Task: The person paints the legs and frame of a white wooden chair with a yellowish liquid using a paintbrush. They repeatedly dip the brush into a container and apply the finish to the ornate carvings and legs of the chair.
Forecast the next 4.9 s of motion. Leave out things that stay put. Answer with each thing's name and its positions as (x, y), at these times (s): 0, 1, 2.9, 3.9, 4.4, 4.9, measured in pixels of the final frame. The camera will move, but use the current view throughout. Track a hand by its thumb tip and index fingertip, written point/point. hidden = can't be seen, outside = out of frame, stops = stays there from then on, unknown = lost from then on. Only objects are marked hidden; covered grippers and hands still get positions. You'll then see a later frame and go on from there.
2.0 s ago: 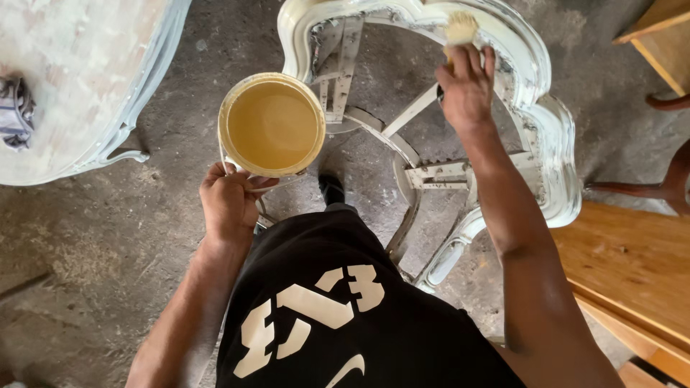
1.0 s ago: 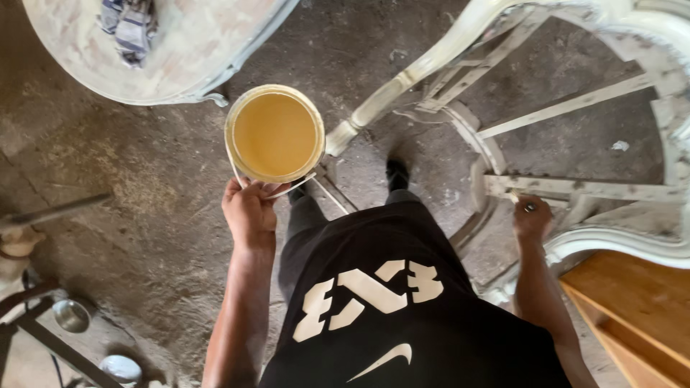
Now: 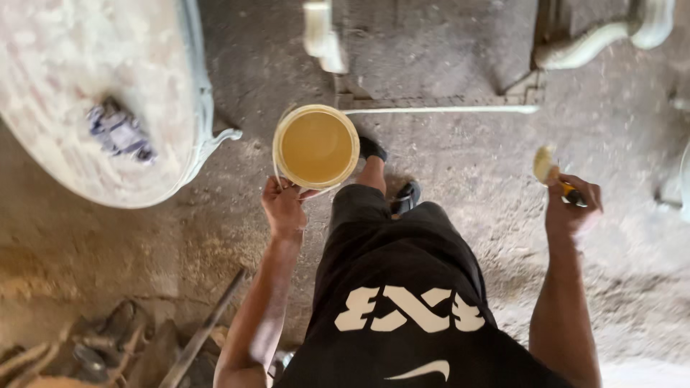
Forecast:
can of yellowish paint: (316, 147) (469, 223) (450, 204) stops
paintbrush with yellow and black handle: (557, 181) (508, 317) hidden (505, 142) (481, 188) (410, 222)
white carved wooden chair frame: (464, 43) (464, 43) outside (301, 16) (367, 8) (367, 8)
left hand: (297, 181)/(294, 177) (444, 231)/(442, 227) outside (240, 48)/(263, 43) (336, 149)/(334, 139) (321, 252)/(321, 232)
right hand: (554, 181)/(562, 179) (510, 328)/(512, 325) (317, 165)/(307, 151) (518, 148)/(510, 146) (486, 207)/(482, 194) (421, 251)/(416, 236)

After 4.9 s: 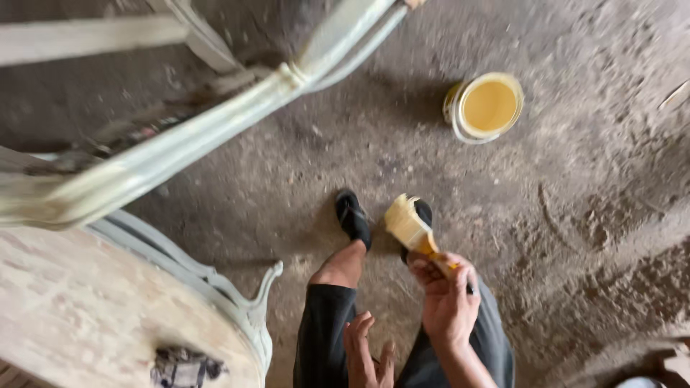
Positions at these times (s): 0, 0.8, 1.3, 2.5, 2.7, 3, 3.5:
paintbrush with yellow and black handle: (428, 247) (438, 22) outside (571, 128) (584, 128) (582, 96) outside
white carved wooden chair frame: (194, 92) outside (300, 104) stops
left hand: (393, 337)/(376, 317) (320, 23)/outside (347, 100)/(352, 60) (399, 179)/(398, 153) (391, 131)/(383, 104) outside outside
right hand: (467, 265)/(448, 252) (456, 27)/(456, 26) outside (566, 129)/(573, 126) (591, 128)/(594, 127) (595, 101)/(596, 101) outside

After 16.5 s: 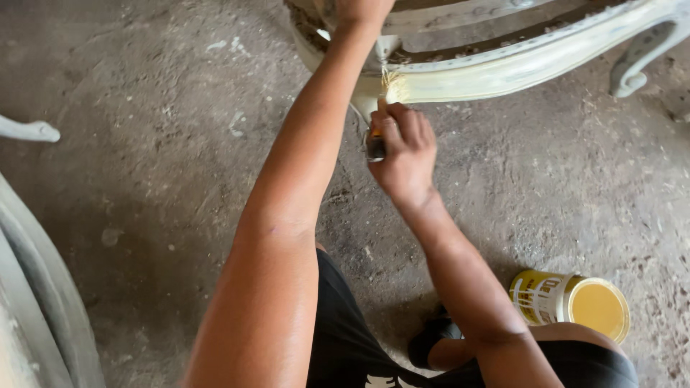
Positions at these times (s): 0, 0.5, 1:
paintbrush with yellow and black handle: (382, 113) (557, 86) (502, 114)
right hand: (394, 125)/(391, 118) (549, 90)/(547, 89) (503, 114)/(500, 117)

